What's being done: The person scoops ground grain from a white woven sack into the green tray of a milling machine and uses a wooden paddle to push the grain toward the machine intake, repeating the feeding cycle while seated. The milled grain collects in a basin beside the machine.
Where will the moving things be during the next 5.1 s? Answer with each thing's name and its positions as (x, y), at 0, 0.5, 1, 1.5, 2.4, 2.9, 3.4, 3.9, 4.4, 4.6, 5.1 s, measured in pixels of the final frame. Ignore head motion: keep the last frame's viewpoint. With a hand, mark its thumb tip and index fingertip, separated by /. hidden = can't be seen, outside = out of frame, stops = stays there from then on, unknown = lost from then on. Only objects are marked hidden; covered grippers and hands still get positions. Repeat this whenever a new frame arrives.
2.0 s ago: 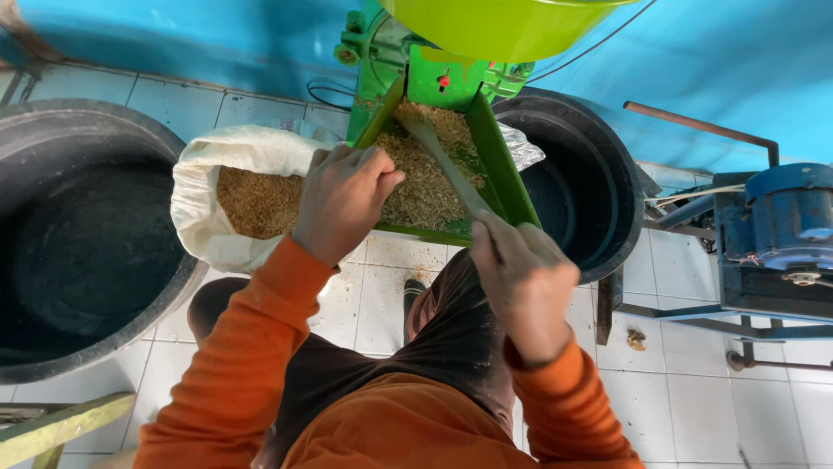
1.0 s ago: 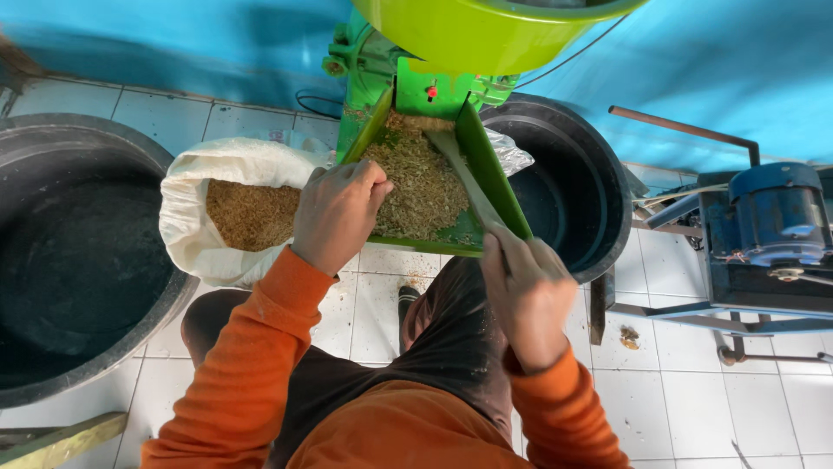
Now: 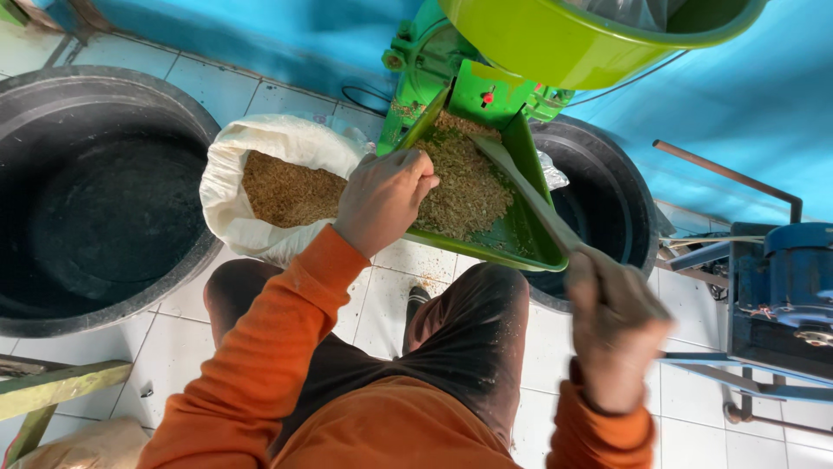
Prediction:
wooden paddle: (538, 206) (549, 228) (502, 217) (483, 187) (491, 182) (532, 203) (498, 197) (517, 204) (495, 207) (497, 194) (543, 226)
left hand: (435, 178)/(421, 177) (411, 150)/(393, 152) (134, 299)/(124, 310) (176, 389)/(136, 384) (440, 213)/(426, 208) (420, 198)/(416, 205) (421, 196)/(414, 203) (422, 196)/(413, 203) (423, 197)/(412, 204) (426, 199)/(413, 206) (428, 201)/(421, 203)
right hand: (581, 261)/(583, 252) (587, 281)/(594, 274) (526, 263)/(544, 264) (517, 234)/(526, 234) (517, 224)/(523, 220) (562, 243)/(567, 239) (521, 230)/(531, 229) (541, 238)/(548, 238) (504, 239)/(516, 235) (502, 235)/(511, 226) (574, 272)/(580, 267)

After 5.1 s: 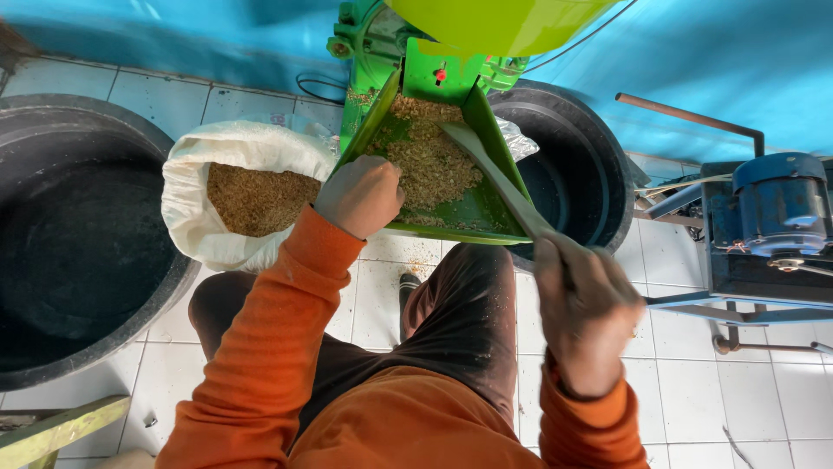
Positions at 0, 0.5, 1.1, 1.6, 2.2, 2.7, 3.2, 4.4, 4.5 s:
wooden paddle: (510, 197) (492, 178) (586, 264) (496, 181) (497, 197) (477, 173) (485, 168) (470, 173) (485, 184)
left hand: (395, 187)/(388, 190) (385, 183)/(390, 189) (395, 186)/(414, 179) (403, 185)/(403, 181) (406, 185)/(408, 178) (404, 186)/(403, 183) stops
right hand: (547, 238)/(552, 232) (507, 208)/(514, 201) (663, 304)/(672, 305) (516, 216)/(524, 214) (533, 234)/(536, 228) (491, 210)/(500, 197) (497, 204)/(506, 191) (480, 209)/(489, 197) (511, 228)/(516, 216)

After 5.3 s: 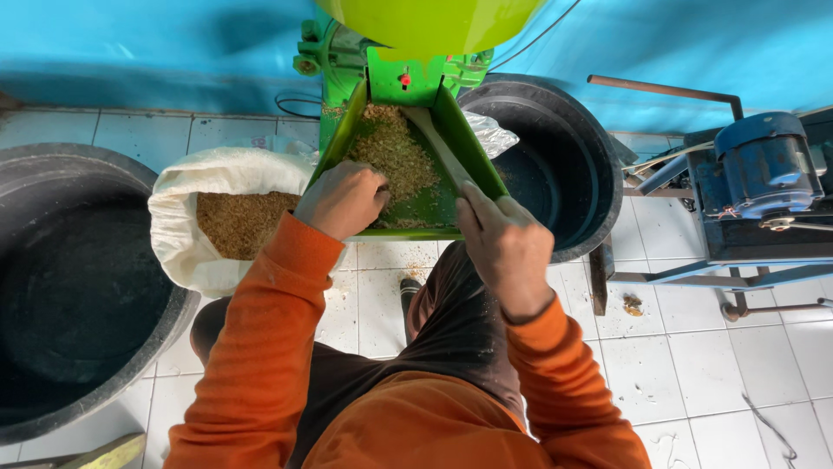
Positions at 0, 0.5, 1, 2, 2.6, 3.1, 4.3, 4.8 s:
wooden paddle: (450, 164) (547, 244) (498, 203) (197, 89) (262, 126) (229, 141) (292, 165) (300, 162)
left hand: (385, 195)/(379, 193) (333, 171)/(336, 168) (362, 162)/(373, 148) (240, 99)/(261, 100) (313, 138)/(326, 129) (284, 140)/(295, 129) (335, 151)/(343, 134) (341, 149)/(348, 135)
right hand: (464, 200)/(469, 183) (624, 284)/(627, 265) (538, 212)/(545, 207) (361, 201)/(335, 191) (411, 192)/(402, 186) (388, 212)/(376, 221) (473, 221)/(482, 225) (398, 161)/(397, 150)

